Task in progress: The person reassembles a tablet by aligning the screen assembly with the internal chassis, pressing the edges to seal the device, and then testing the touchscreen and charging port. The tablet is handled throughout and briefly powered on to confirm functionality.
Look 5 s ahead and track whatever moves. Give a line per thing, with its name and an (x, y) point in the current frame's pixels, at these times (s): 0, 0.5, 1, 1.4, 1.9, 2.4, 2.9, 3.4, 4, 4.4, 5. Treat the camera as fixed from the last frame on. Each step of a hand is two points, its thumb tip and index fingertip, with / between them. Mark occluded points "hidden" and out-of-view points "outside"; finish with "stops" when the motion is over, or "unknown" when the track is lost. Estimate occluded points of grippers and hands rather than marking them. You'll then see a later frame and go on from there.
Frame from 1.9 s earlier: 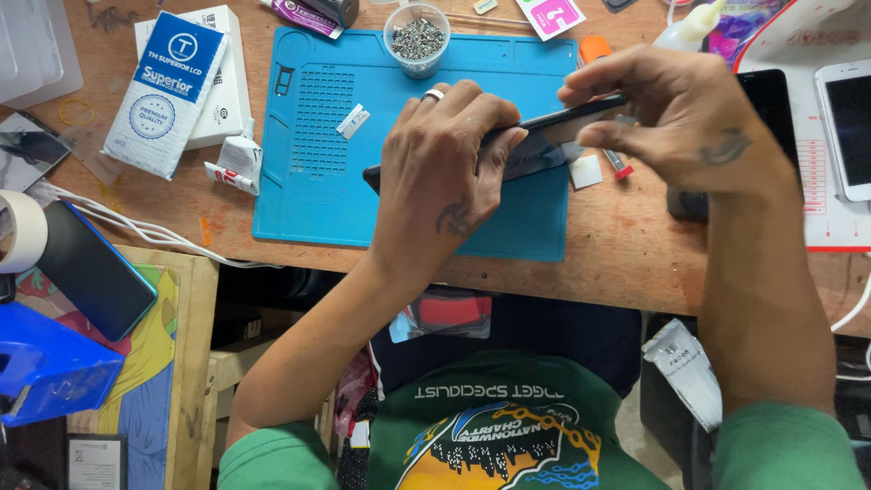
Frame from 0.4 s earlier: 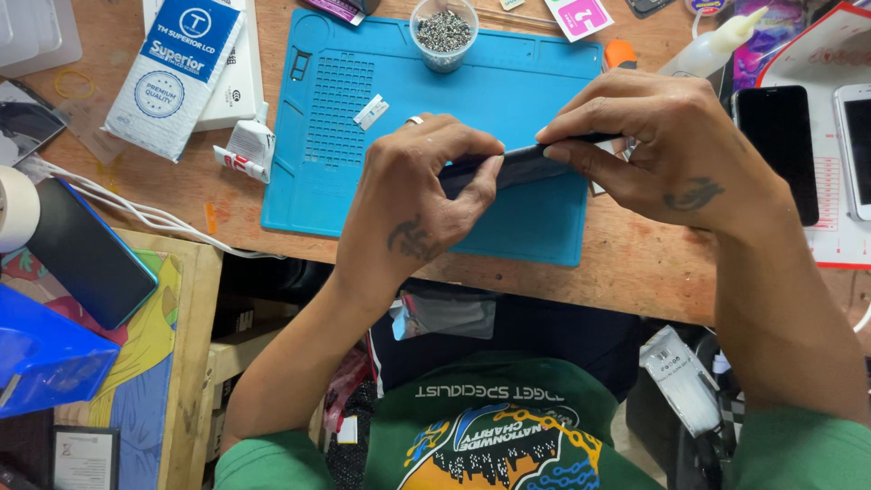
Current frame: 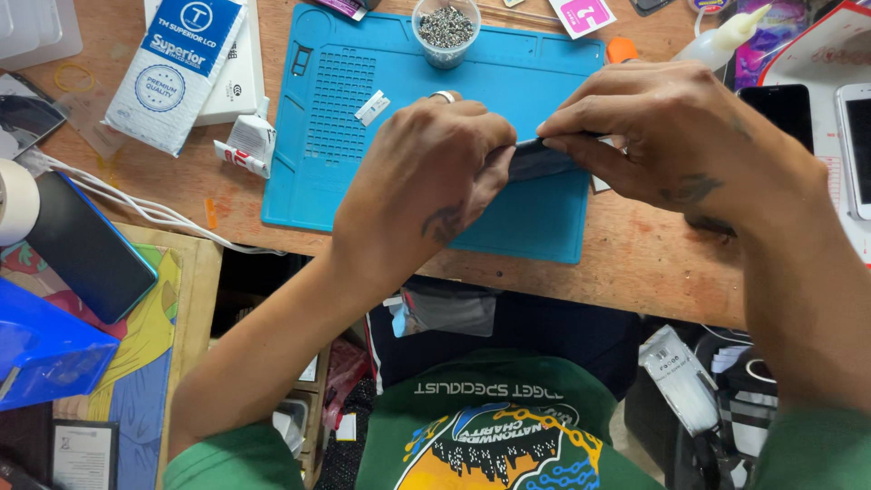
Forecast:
black tablet: (524, 158) (527, 156) (527, 158) (527, 157) (535, 155) (540, 153) (534, 147) (535, 152) (543, 149) stops
left hand: (503, 164)/(488, 163) (509, 152)/(485, 163) (511, 151)/(493, 157) (514, 152)/(490, 156) (526, 144)/(503, 149) (540, 137)/(507, 149) (518, 137)/(506, 127) (501, 157)/(494, 134) (558, 135)/(548, 134) (587, 112)/(562, 127) (587, 122)/(565, 125)
right hand: (566, 155)/(552, 131) (558, 146)/(542, 129) (559, 147)/(543, 131) (560, 149)/(542, 131) (580, 149)/(567, 128) (580, 147)/(560, 126) (634, 123)/(609, 96) (593, 136)/(585, 111) (634, 123)/(622, 96) stops

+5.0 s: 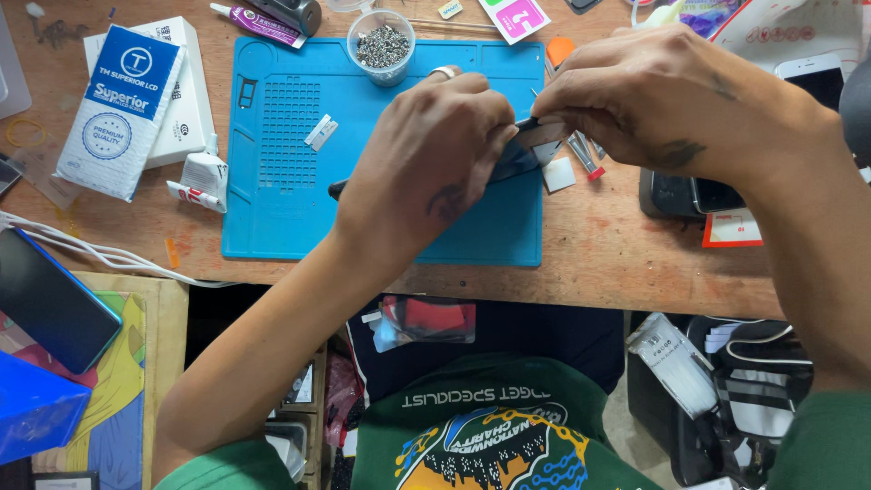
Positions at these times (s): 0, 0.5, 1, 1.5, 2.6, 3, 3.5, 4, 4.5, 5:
black tablet: (479, 162) (466, 169) (460, 183) (460, 195) (458, 127) (424, 153) (451, 168) stops
left hand: (511, 131)/(492, 135) (440, 180)/(435, 152) (418, 217)/(408, 185) (417, 225)/(409, 200) (393, 174)/(401, 142) (392, 154)/(397, 143) (419, 169)/(427, 155) (471, 156)/(470, 131) (500, 136)/(503, 125) (504, 138)/(500, 133)
right hand: (561, 127)/(546, 106) (524, 161)/(506, 130) (526, 174)/(512, 148) (492, 205)/(481, 169) (502, 166)/(488, 159) (530, 168)/(532, 162) (550, 123)/(542, 99) (544, 128)/(548, 115) (549, 130)/(541, 110) (555, 129)/(537, 109)

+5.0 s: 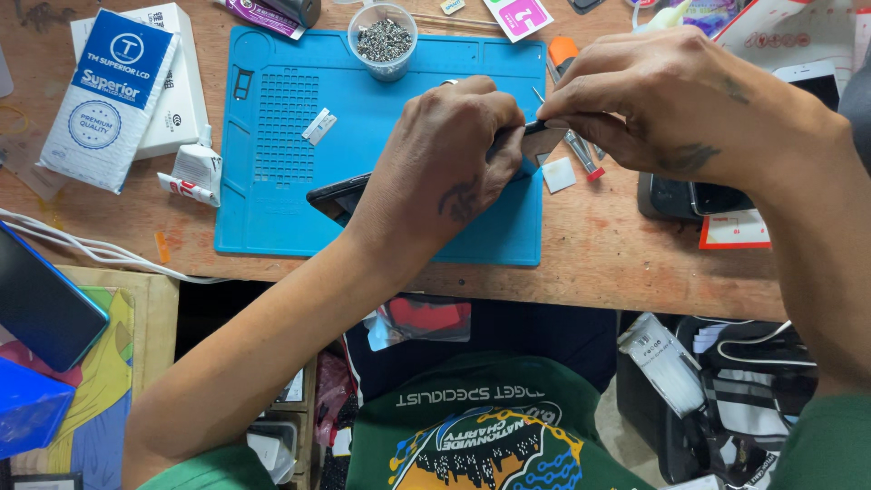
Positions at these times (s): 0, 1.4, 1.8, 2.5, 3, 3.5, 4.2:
left hand: (520, 137)/(517, 132) (474, 145)/(467, 143) (474, 134)/(458, 137) (476, 139)/(447, 151) (472, 148)/(443, 152) (448, 146)/(440, 145) (427, 155)/(418, 152)
right hand: (570, 130)/(553, 109) (558, 132)/(542, 111) (520, 141)/(511, 126) (519, 144)/(508, 129) (514, 146)/(508, 133) (507, 144)/(498, 136) (494, 149)/(485, 138)

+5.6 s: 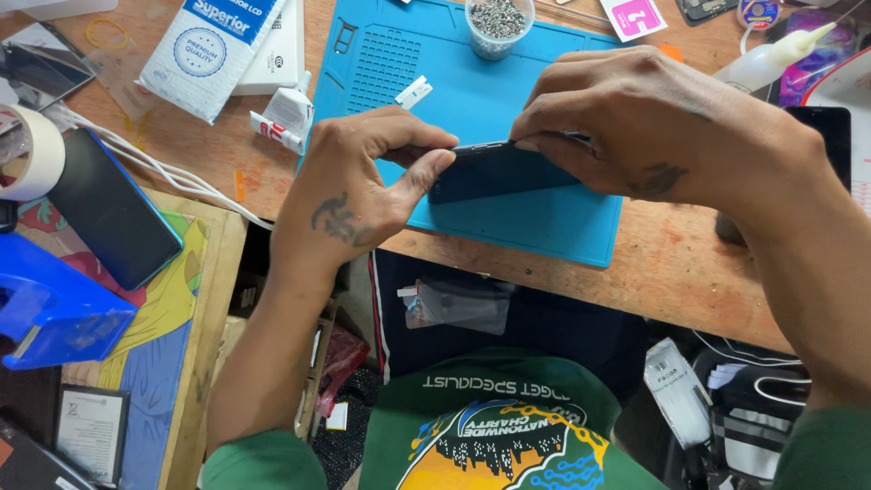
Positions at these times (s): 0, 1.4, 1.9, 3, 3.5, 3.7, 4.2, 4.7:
black tablet: (531, 163) (528, 166) (528, 168) (534, 167) (536, 165) (535, 166) (521, 124) (580, 125)
left hand: (452, 152)/(453, 141) (432, 165)/(439, 147) (432, 173)/(437, 153) (439, 172)/(438, 154) (432, 185)/(436, 159) (432, 184)/(437, 159) (447, 160)/(435, 130) (546, 123)/(540, 102)
right hand: (539, 152)/(522, 137) (488, 156)/(472, 141) (466, 169)/(447, 153) (469, 164)/(454, 151) (466, 155)/(457, 143) (463, 159)/(452, 145) (573, 86)/(581, 57) (657, 111)/(664, 67)

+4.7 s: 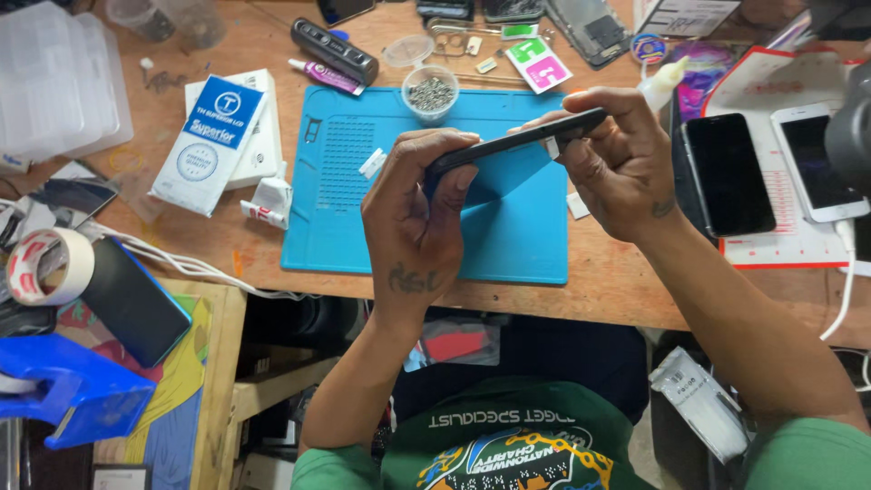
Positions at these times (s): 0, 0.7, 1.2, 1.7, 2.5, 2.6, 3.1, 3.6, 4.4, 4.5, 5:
black tablet: (508, 163) (535, 163) (533, 159) (514, 166) (516, 178) (517, 180) (505, 172) (502, 170) (502, 142) (502, 139) (543, 163)
left hand: (474, 164)/(467, 149) (513, 171)/(504, 144) (508, 183)/(494, 134) (507, 181)/(496, 147) (527, 217)/(492, 147) (520, 216)/(489, 148) (460, 183)/(469, 174) (467, 178)/(482, 194) (443, 150)/(456, 126) (440, 140)/(458, 123) (468, 170)/(486, 153)
right hand: (572, 148)/(575, 114) (576, 154)/(574, 135) (581, 162)/(589, 114) (552, 159)/(546, 129) (537, 172)/(509, 170) (537, 175)/(512, 170) (544, 177)/(543, 134) (527, 224)/(562, 142) (575, 144)/(547, 115) (575, 144)/(547, 117) (600, 173)/(586, 151)

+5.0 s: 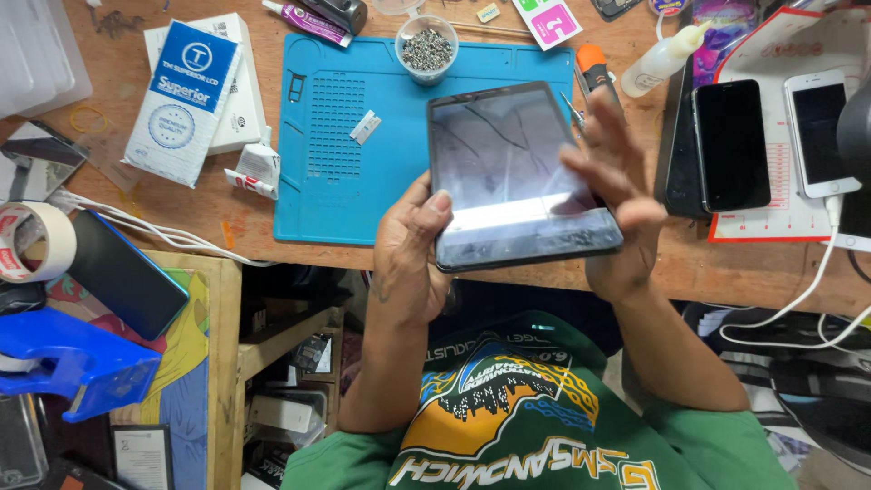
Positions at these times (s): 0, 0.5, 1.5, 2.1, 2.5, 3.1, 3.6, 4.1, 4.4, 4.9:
black tablet: (517, 174) (515, 194) (508, 199) (500, 191) (509, 192) (513, 197) (517, 206) (518, 208) (517, 207) (503, 208)
left hand: (436, 193)/(459, 161) (435, 205)/(464, 186) (516, 235)/(498, 214) (517, 223)/(496, 208) (515, 228)/(494, 209) (495, 244)/(477, 224) (501, 262)/(484, 243) (517, 271)/(491, 243) (518, 257)/(501, 235) (514, 259)/(498, 239)
right hand: (577, 189)/(564, 155) (561, 274)/(583, 219) (542, 238)/(586, 206) (534, 221)/(550, 196) (549, 225)/(578, 198) (569, 241)/(592, 217) (581, 257)/(618, 224) (584, 260)/(617, 234) (568, 252)/(593, 221) (579, 262)/(597, 204)

